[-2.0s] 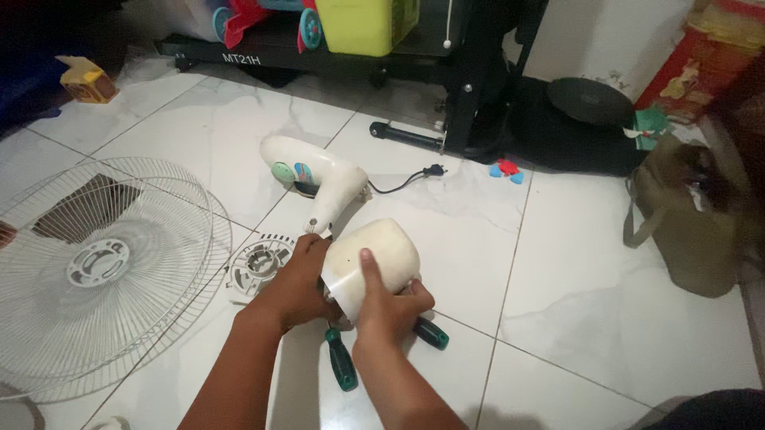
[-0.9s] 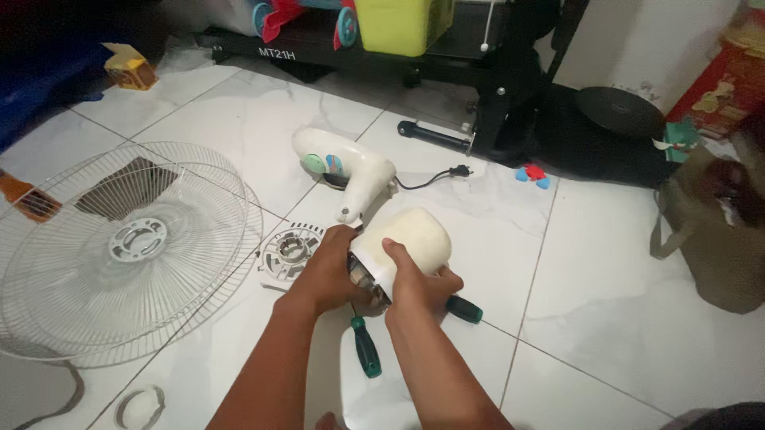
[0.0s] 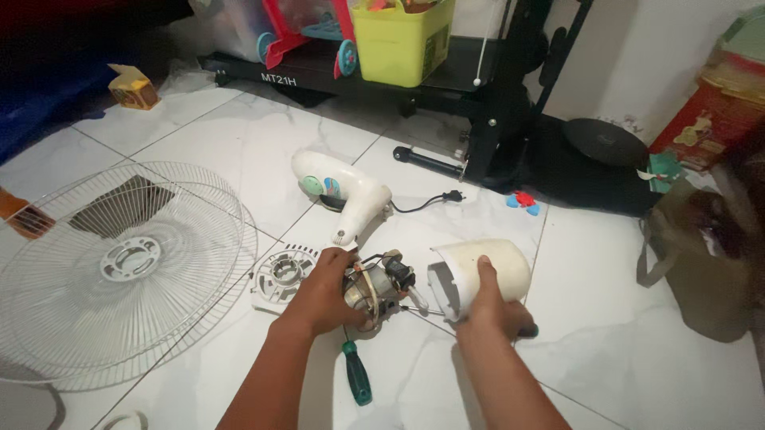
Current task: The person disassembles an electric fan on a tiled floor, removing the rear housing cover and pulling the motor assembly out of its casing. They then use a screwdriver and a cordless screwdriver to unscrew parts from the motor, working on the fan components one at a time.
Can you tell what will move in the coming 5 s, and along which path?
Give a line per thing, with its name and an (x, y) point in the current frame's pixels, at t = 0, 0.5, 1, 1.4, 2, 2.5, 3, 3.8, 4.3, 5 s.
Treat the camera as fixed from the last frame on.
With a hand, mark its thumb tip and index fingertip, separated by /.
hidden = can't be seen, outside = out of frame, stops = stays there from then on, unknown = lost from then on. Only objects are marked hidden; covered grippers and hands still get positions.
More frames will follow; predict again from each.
cream plastic motor cover: (480, 275) (497, 270) (508, 271) stops
metal fan motor assembly: (378, 285) (384, 286) (372, 290) (370, 291) (368, 294) (370, 299) (348, 292) (378, 303) stops
left hand: (364, 326)/(357, 257) (365, 321)/(357, 247) (406, 326)/(420, 338) (402, 304)/(411, 301) (404, 299)/(416, 297) (405, 302)/(422, 303) (415, 250)/(402, 236) (390, 263)/(395, 262) (393, 266)/(379, 268) (392, 264)/(384, 265)
right hand: (483, 259)/(507, 298) (527, 260)/(535, 280) (414, 312)/(422, 309) (418, 305)/(420, 309) (424, 313)/(423, 314) (425, 316)/(430, 320) (421, 312)/(422, 312) (413, 316)/(420, 316) stops

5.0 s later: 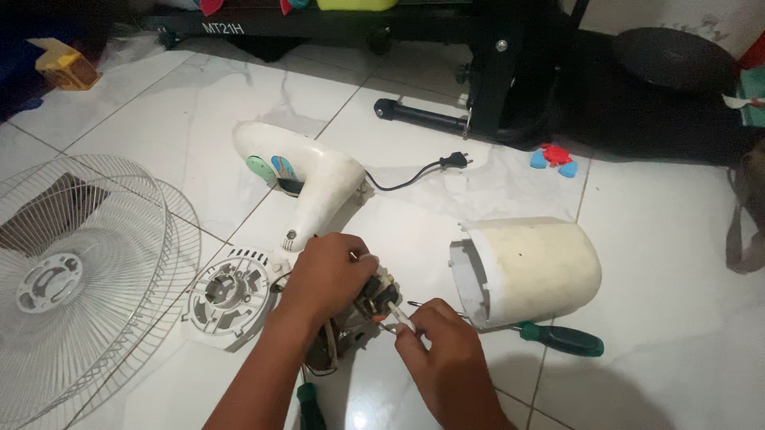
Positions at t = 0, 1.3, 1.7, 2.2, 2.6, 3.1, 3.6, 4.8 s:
metal fan motor assembly: (354, 317) (352, 310) (364, 292) (357, 286) (349, 255) (335, 243) (338, 246) (325, 256)
white fan base with power cord: (308, 170) (308, 170) (312, 170) (309, 170) (316, 155) (310, 147) (312, 148) (302, 149)
left hand: (372, 262)/(365, 261) (372, 256)/(367, 261) (376, 321)/(350, 249) (368, 327)/(335, 250) (359, 296)/(310, 212) (366, 291)/(274, 180) (363, 297)/(287, 190) (355, 301)/(287, 202)
right hand: (402, 333)/(413, 333) (389, 326)/(407, 286) (384, 311)/(389, 279) (387, 291)/(384, 273) (408, 244)/(391, 231) (393, 202)/(378, 203) (398, 208)/(382, 211) (372, 242)/(357, 227)

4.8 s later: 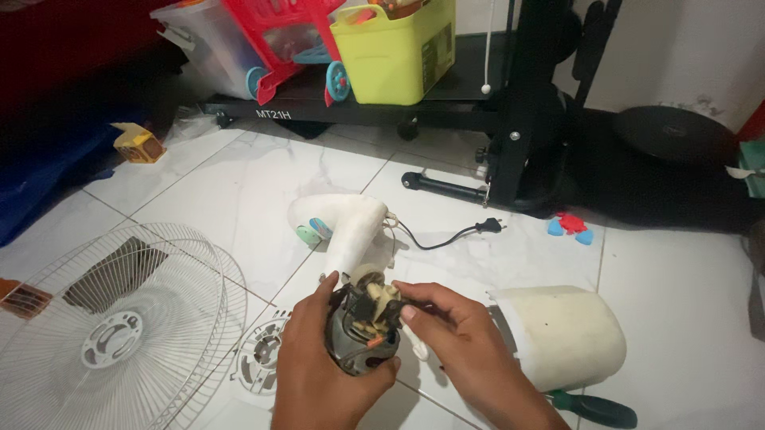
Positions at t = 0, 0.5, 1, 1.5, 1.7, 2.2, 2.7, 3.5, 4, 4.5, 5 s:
white fan base with power cord: (344, 223) (350, 223) (367, 223) (392, 221) (399, 219) (398, 219) (389, 223) (391, 217) (395, 218) stops
left hand: (391, 364)/(331, 271) (394, 368)/(338, 278) (388, 371)/(341, 287) (393, 371)/(349, 299) (397, 371)/(341, 294) (395, 370)/(334, 296) (407, 362)/(341, 306) (404, 355)/(349, 301) (408, 359)/(348, 307) (410, 354)/(351, 306) (412, 362)/(355, 303)
right hand: (407, 309)/(391, 293) (418, 293)/(406, 292) (407, 295)/(402, 293) (396, 316)/(396, 298) (400, 318)/(397, 295) (405, 325)/(399, 302) (398, 326)/(401, 308) (410, 321)/(403, 296) (415, 324)/(405, 298) (418, 317)/(414, 296) (421, 324)/(415, 304)

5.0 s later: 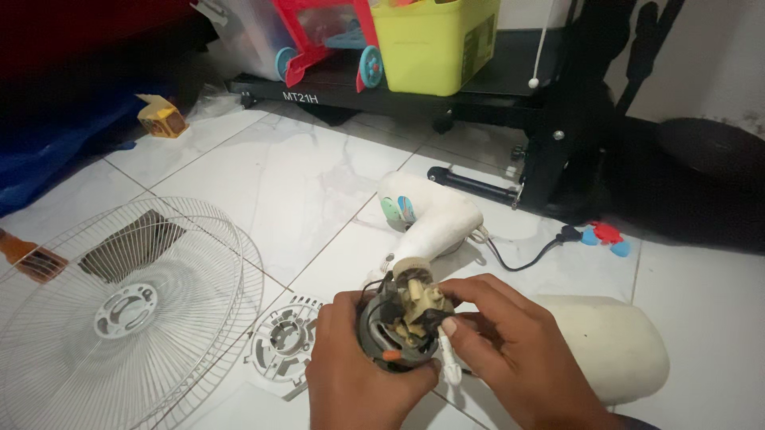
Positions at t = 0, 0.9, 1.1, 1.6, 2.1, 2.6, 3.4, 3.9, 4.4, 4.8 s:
right hand: (449, 324)/(442, 303) (447, 320)/(440, 293) (444, 325)/(438, 293) (452, 310)/(444, 290) (464, 296)/(455, 285) (473, 289)/(462, 288) (452, 315)/(447, 301) (451, 321)/(442, 301) (438, 327)/(441, 313) (445, 299)/(431, 311)

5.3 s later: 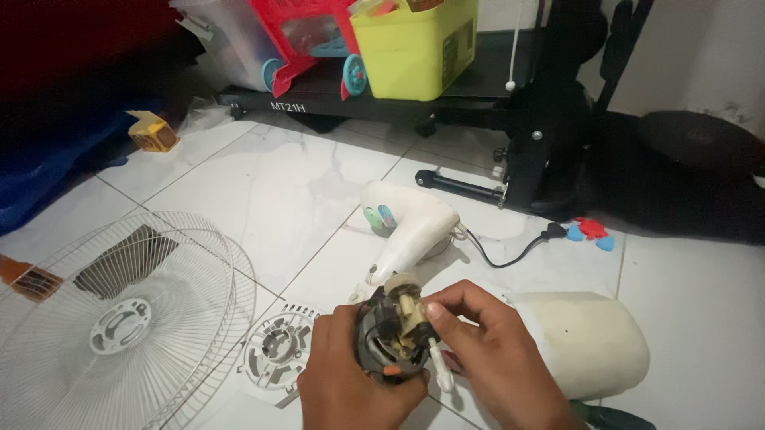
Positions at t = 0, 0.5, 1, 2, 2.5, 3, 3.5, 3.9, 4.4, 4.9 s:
metal fan motor assembly: (393, 332) (391, 336) (395, 332) (371, 318) (381, 324) (372, 310) (314, 298) (320, 297) (312, 305) (290, 313)
white fan base with power cord: (411, 220) (408, 223) (411, 219) (411, 216) (415, 215) (410, 204) (398, 198) (396, 200) (393, 204) (383, 199)
left hand: (427, 370)/(373, 305) (424, 379)/(369, 318) (433, 369)/(368, 316) (425, 347)/(356, 303) (432, 350)/(364, 302) (428, 340)/(367, 303) (388, 298)/(349, 271) (388, 305)/(360, 289) (363, 302)/(340, 282) (354, 304)/(338, 293)
right hand: (430, 303)/(422, 318) (427, 313)/(415, 324) (422, 321)/(426, 289) (440, 309)/(421, 272) (411, 344)/(398, 286) (384, 273)/(380, 235) (328, 294)/(322, 264) (332, 308)/(339, 247) (338, 310)/(347, 272) (330, 306)/(325, 268)

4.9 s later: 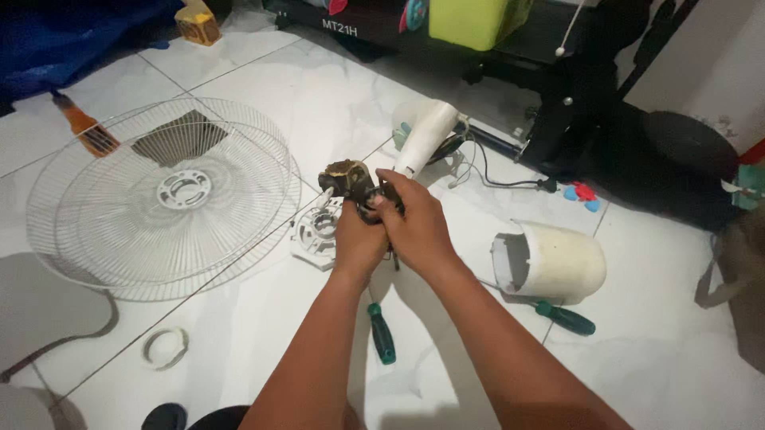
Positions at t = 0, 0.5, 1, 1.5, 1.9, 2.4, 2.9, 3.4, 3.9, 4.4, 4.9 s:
metal fan motor assembly: (360, 192) (335, 216) (332, 220) (319, 220) (337, 232) stops
white fan base with power cord: (426, 130) (398, 135) (390, 136) (377, 139) (342, 146) stops
orange bottle with black nozzle: (87, 128) (87, 128) (87, 128) (87, 128) (87, 128) (87, 128) (87, 128) (87, 128) (66, 116) (164, 143) (348, 143)
left hand: (394, 206)/(377, 198) (373, 205)/(355, 216) (365, 209)/(354, 226) (349, 197)/(339, 217) (234, 130)/(249, 147) (74, 174)/(99, 177) (80, 189)/(90, 186) (76, 182)/(101, 181) (81, 184)/(98, 182) (167, 167)/(127, 137) (332, 178)/(309, 166)
right hand: (379, 200)/(380, 170) (362, 211)/(356, 193) (355, 210)/(358, 196) (340, 193)/(347, 185) (246, 144)/(255, 147) (112, 153)/(138, 153) (104, 147)/(122, 123) (36, 107)/(7, 48) (49, 104)/(34, 87) (139, 127)/(137, 81) (317, 160)/(331, 149)

